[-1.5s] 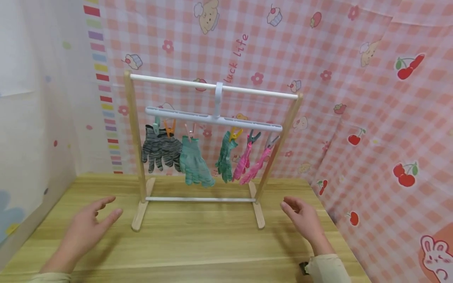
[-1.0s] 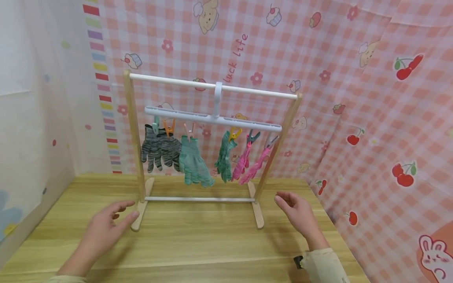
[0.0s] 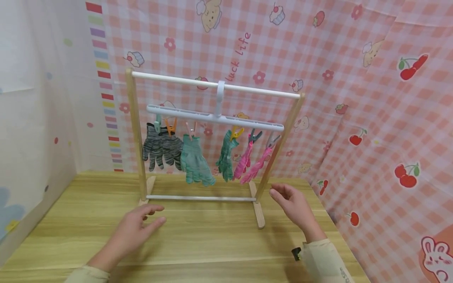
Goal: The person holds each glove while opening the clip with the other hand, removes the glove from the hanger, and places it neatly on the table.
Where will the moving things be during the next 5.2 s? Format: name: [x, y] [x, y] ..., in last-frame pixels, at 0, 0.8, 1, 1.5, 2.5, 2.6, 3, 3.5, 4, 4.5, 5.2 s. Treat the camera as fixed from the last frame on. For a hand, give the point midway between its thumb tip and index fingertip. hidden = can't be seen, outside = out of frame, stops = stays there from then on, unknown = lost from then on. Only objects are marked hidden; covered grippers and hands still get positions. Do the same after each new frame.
pink glove: [256, 168] [256, 168] [256, 168] [256, 168] [256, 168] [256, 168] [261, 157] [260, 175] [254, 193] [256, 197] [255, 198]
left hand: [168, 209] [203, 208] [220, 206] [249, 181] [260, 163] [260, 160] [258, 159] [254, 172] [249, 179] [248, 182] [246, 186]
right hand: [268, 186] [268, 177] [268, 176] [272, 166] [278, 136] [277, 136] [276, 137] [271, 147] [264, 157] [260, 162] [259, 162]

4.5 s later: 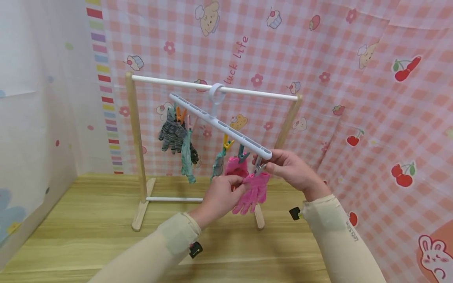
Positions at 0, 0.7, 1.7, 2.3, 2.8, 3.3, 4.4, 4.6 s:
pink glove: [252, 192] [251, 193] [252, 194] [252, 195] [246, 201] [234, 208] [173, 233] [156, 236]
left hand: [247, 183] [245, 187] [246, 187] [246, 189] [242, 194] [230, 202] [170, 225] [153, 225]

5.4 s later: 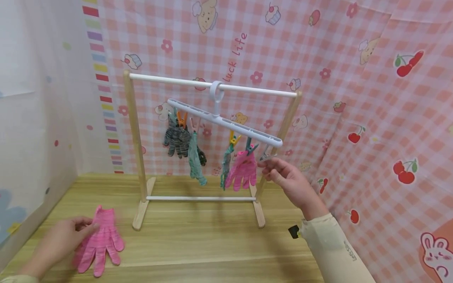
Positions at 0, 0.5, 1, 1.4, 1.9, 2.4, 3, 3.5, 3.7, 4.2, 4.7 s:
pink glove: [101, 240] [89, 227] [77, 220] [79, 219] [82, 220] [70, 227] stops
pink glove with dark stains: [243, 169] [243, 169] [243, 169] [243, 169] [243, 169] [243, 169] [243, 169] [243, 169] [243, 169] [248, 171] [252, 176]
left hand: [103, 220] [87, 209] [73, 206] [74, 209] [76, 214] [104, 199] [186, 186] [229, 171] [236, 166] [237, 166] [240, 171]
right hand: [262, 166] [262, 170] [262, 172] [262, 173] [261, 172] [263, 168] [266, 155] [263, 145] [262, 141] [255, 143] [249, 148]

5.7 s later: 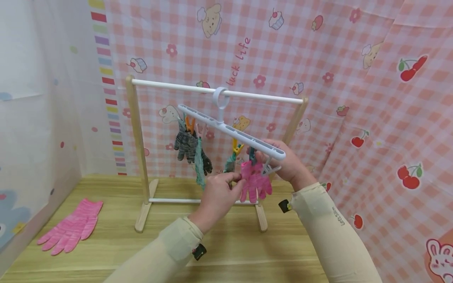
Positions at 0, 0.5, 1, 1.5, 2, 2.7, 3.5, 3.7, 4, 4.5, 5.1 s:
pink glove with dark stains: [255, 182] [253, 192] [239, 213] [191, 234] [139, 237] [121, 220] [121, 223] [121, 222] [116, 222] stops
left hand: [243, 178] [243, 183] [230, 201] [188, 218] [136, 217] [119, 204] [118, 212] [118, 214] [123, 208] [204, 184] [235, 160]
right hand: [251, 154] [253, 154] [252, 152] [255, 154] [252, 155] [261, 166] [260, 168] [261, 169] [259, 166] [255, 146] [246, 142]

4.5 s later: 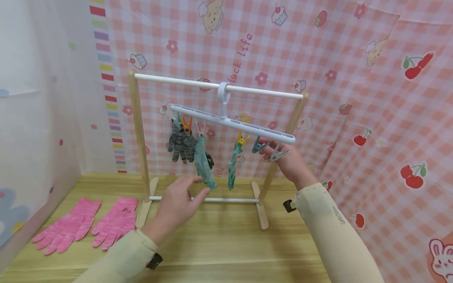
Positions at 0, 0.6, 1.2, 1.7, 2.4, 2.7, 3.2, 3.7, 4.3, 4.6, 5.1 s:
green glove: [234, 165] [237, 165] [237, 172] [237, 175] [211, 239] [182, 238] [163, 226] [164, 226] [160, 228] stops
left hand: [205, 183] [237, 158] [238, 161] [236, 166] [207, 216] [178, 216] [159, 207] [160, 203] [164, 205] [177, 185] [194, 128]
right hand: [257, 145] [248, 140] [236, 142] [234, 142] [237, 139] [239, 143] [241, 153] [241, 161] [237, 164] [225, 166] [206, 152]

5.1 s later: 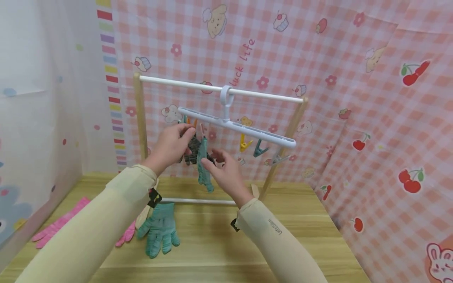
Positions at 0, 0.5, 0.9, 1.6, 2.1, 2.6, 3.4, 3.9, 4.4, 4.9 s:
green glove: [204, 164] [204, 162] [203, 162] [201, 192] [200, 221] [199, 228] stops
gray striped glove: [193, 149] [193, 149] [193, 149] [193, 149] [193, 149] [193, 149] [193, 149] [193, 149] [198, 161] [198, 167]
left hand: [196, 130] [206, 133] [205, 132] [208, 135] [212, 137] [208, 162] [180, 183] [184, 144] [195, 136] [198, 133]
right hand: [207, 153] [204, 159] [203, 164] [210, 188] [207, 208] [207, 216] [212, 193] [194, 161] [195, 166] [200, 174]

